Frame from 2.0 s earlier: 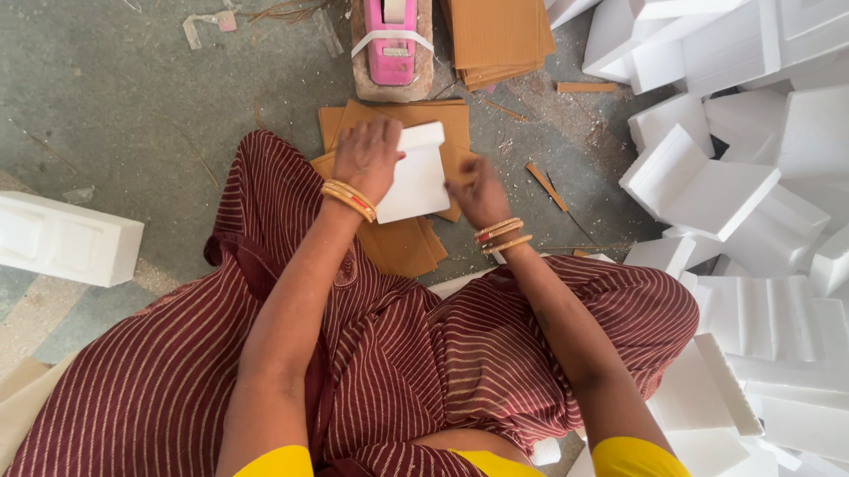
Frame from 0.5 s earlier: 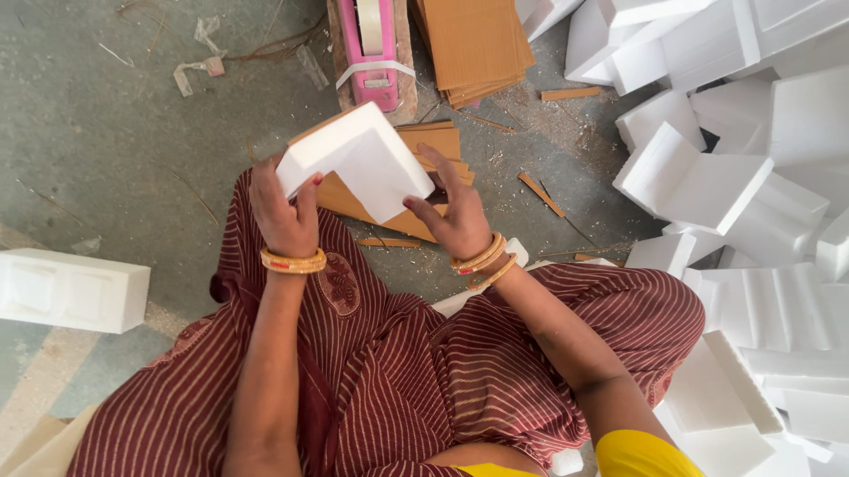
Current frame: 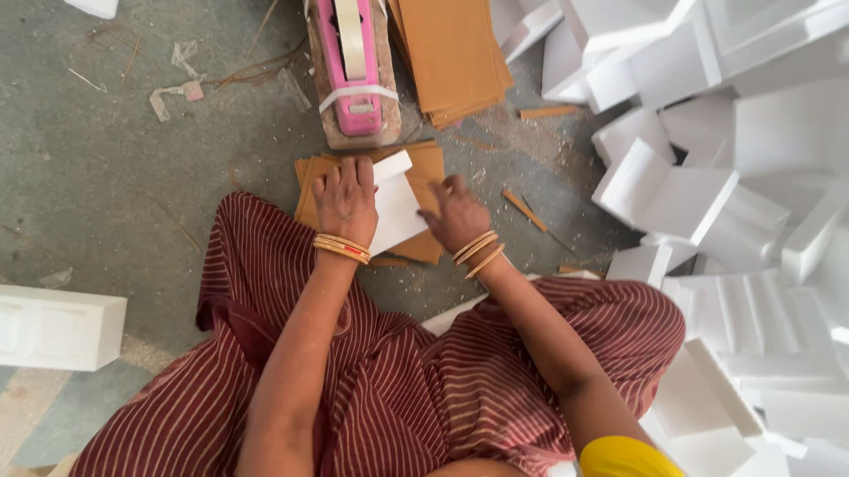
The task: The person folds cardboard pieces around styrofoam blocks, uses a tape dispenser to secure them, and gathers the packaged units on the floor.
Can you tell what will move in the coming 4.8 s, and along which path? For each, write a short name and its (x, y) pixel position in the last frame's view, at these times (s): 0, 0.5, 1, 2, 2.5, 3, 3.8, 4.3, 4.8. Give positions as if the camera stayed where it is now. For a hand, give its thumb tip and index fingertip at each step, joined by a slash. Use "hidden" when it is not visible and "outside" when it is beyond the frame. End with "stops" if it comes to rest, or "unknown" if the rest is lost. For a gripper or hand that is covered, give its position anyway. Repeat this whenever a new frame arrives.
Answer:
white L-shaped styrofoam block: (390, 199) (391, 193) (390, 209) (394, 172) (398, 172) (396, 169) (391, 168) (392, 166) (398, 166)
brown cardboard sheet: (451, 50) (443, 16) (409, 116) (388, 224) (392, 216) (394, 223) (388, 216) (392, 214) (395, 212)
left hand: (372, 188)/(363, 167) (371, 180)/(361, 155) (369, 182)/(364, 158) (397, 189)/(380, 155) (384, 207)/(370, 169) (376, 195)/(370, 168) (358, 189)/(359, 157) (364, 179)/(362, 162) (375, 182)/(368, 161)
right hand: (421, 211)/(436, 181) (412, 74)/(469, 4) (394, 192)/(436, 125) (368, 251)/(394, 203) (367, 240)/(397, 191) (402, 201)/(425, 155) (396, 187)/(403, 150) (398, 185)/(397, 150) (388, 82)/(386, 88)

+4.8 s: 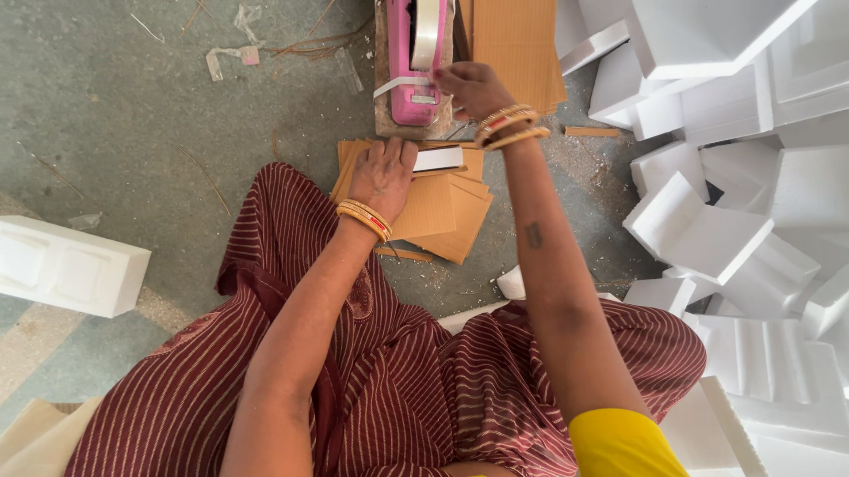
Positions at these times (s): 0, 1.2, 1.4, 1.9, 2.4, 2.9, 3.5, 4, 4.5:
white L-shaped styrofoam block: (435, 160) (435, 152) (435, 152) (434, 156) (433, 157) (430, 166) (433, 173) (439, 191) (438, 194)
brown cardboard sheet: (424, 205) (412, 214) (409, 216) (413, 211) (420, 210) (427, 208) (426, 214) (429, 222) (429, 227)
left hand: (409, 173)/(407, 151) (411, 169)/(409, 145) (412, 165)/(410, 145) (408, 173)/(414, 145) (423, 178)/(409, 148) (414, 182)/(411, 155) (414, 183)/(413, 164) (413, 188)/(418, 171) (412, 193)/(416, 177)
right hand: (440, 76)/(436, 81) (423, 189)/(423, 187) (423, 191)/(424, 190) (421, 177)/(455, 158) (423, 180)/(440, 153) (422, 135)/(436, 82) (429, 136)/(443, 86) (429, 159)/(440, 117) (426, 166)/(437, 124)

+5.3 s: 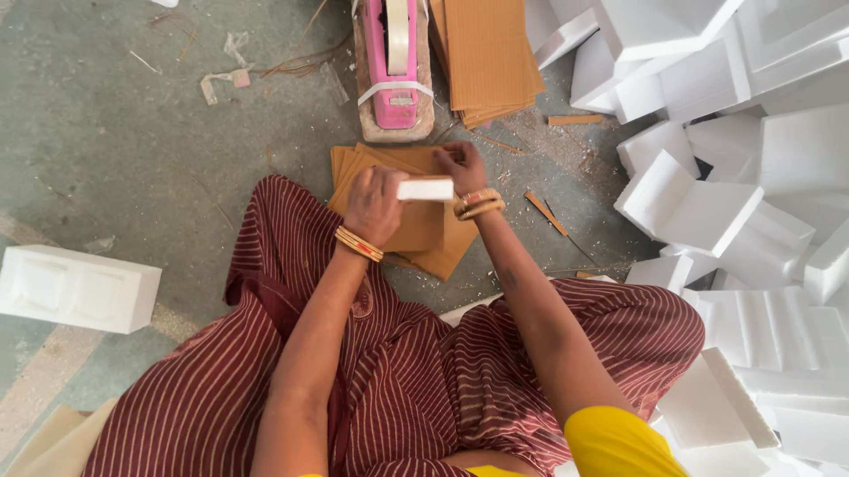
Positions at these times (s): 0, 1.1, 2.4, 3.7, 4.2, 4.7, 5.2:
white L-shaped styrofoam block: (423, 191) (419, 207) (430, 177) (430, 189) (427, 189) (432, 212) (435, 188)
brown cardboard sheet: (419, 227) (436, 247) (424, 225) (421, 230) (420, 232) (424, 241) (420, 232)
left hand: (404, 197)/(398, 178) (431, 244)/(426, 220) (408, 191)/(401, 166) (399, 198)/(400, 178) (395, 197)/(400, 178) (403, 209)/(407, 191) (403, 194)/(410, 173)
right hand: (436, 160)/(445, 152) (452, 221)/(438, 189) (416, 87)/(416, 99) (457, 173)/(459, 143) (415, 149)/(433, 95) (424, 182)/(433, 130) (449, 195)/(466, 150)

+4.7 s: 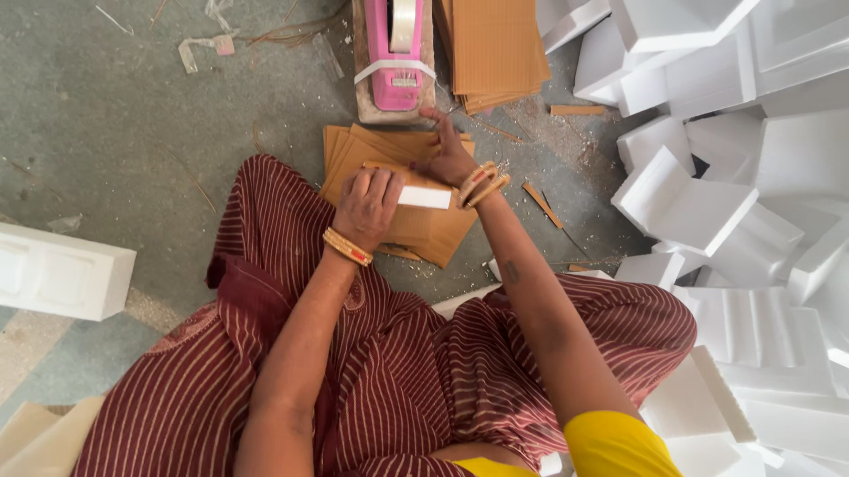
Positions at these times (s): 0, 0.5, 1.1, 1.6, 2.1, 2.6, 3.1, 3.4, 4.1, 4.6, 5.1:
white L-shaped styrofoam block: (423, 197) (426, 174) (427, 170) (401, 157) (395, 179) (404, 173) (406, 135) (409, 132) (403, 178) (404, 175) (413, 221)
long brown cardboard sheet: (418, 179) hidden hidden (413, 139) (406, 166) hidden hidden hidden hidden hidden (396, 191)
brown cardboard sheet: (414, 227) (409, 218) (406, 218) (402, 193) (398, 195) (408, 185) (418, 158) (417, 150) hidden hidden hidden
left hand: (393, 194)/(398, 175) (393, 179)/(401, 157) (393, 177)/(402, 154) (380, 218)/(344, 195) (400, 205)/(374, 142) (391, 188)/(378, 153) (390, 155)/(384, 121) (390, 154)/(386, 119) (378, 193)/(381, 159) (386, 192)/(383, 160) (386, 218)/(398, 198)
right hand: (414, 168)/(426, 115) (440, 181)/(459, 137) (401, 192)/(432, 144) (437, 211)/(451, 174) (434, 197)/(437, 166) (431, 76)/(427, 77) (421, 189)/(419, 187) (409, 167)/(414, 172) (452, 152)/(449, 117) (404, 120)/(424, 75) (416, 178)/(438, 130)

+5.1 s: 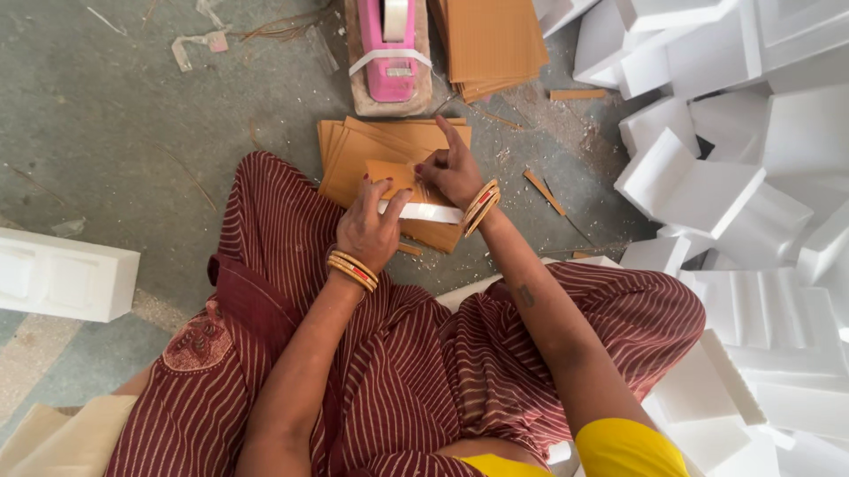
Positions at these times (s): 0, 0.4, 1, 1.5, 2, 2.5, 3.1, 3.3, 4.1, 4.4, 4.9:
white L-shaped styrofoam block: (418, 212) (425, 217) (434, 237) (425, 233) (421, 229) (396, 196) (431, 115) (460, 126) hidden hidden hidden
long brown cardboard sheet: (401, 183) (407, 187) (423, 202) (415, 198) (416, 194) (398, 175) hidden hidden hidden hidden hidden
brown cardboard sheet: hidden hidden hidden hidden hidden hidden (442, 170) (454, 190) hidden hidden hidden
left hand: (391, 209)/(402, 189) (397, 214)/(406, 194) (404, 229)/(420, 212) (393, 224)/(409, 205) (388, 223)/(406, 201) (377, 204)/(366, 184) (410, 179)/(395, 153) (413, 213)/(400, 190) (390, 237)/(382, 216) stops
right hand: (420, 169)/(441, 120) (423, 174)/(445, 129) (441, 175)/(450, 148) (425, 186)/(432, 165) (438, 185)/(443, 165) (451, 161)/(451, 155) (501, 195)/(498, 158) (510, 203)/(518, 157) outside (723, 200)/(782, 174) (697, 214)/(742, 205)

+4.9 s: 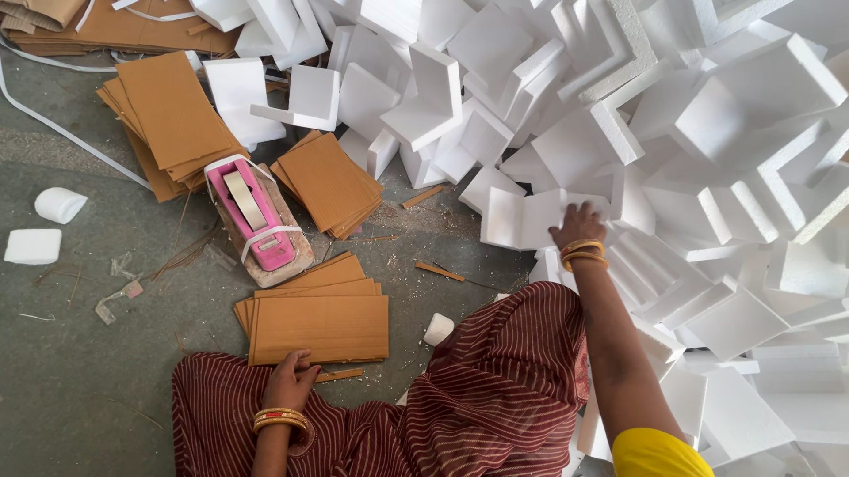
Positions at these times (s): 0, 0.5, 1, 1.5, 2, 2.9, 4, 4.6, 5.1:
white L-shaped styrofoam block: (533, 220) (515, 200) (338, 321) (349, 335) (348, 330) (323, 320) (325, 311) (326, 324) (319, 322)
long brown cardboard sheet: (320, 329) (320, 329) (279, 333) (279, 339) (372, 295) (367, 318) hidden hidden hidden
left hand: (318, 368)/(307, 351) (315, 347)/(305, 344) (280, 345)/(255, 332) (292, 327)/(278, 342) (324, 349)/(297, 335) (295, 344)/(265, 339) (303, 314)/(296, 294) (305, 315)/(299, 301) (308, 319)/(279, 297)
right hand: (549, 233)/(574, 212) (550, 216)/(575, 185) (386, 329)/(397, 275) (385, 354)/(400, 299) (379, 325)/(383, 263) (357, 337)/(360, 314) (296, 351)/(302, 334) (366, 296)/(367, 250) (331, 302)/(331, 279)

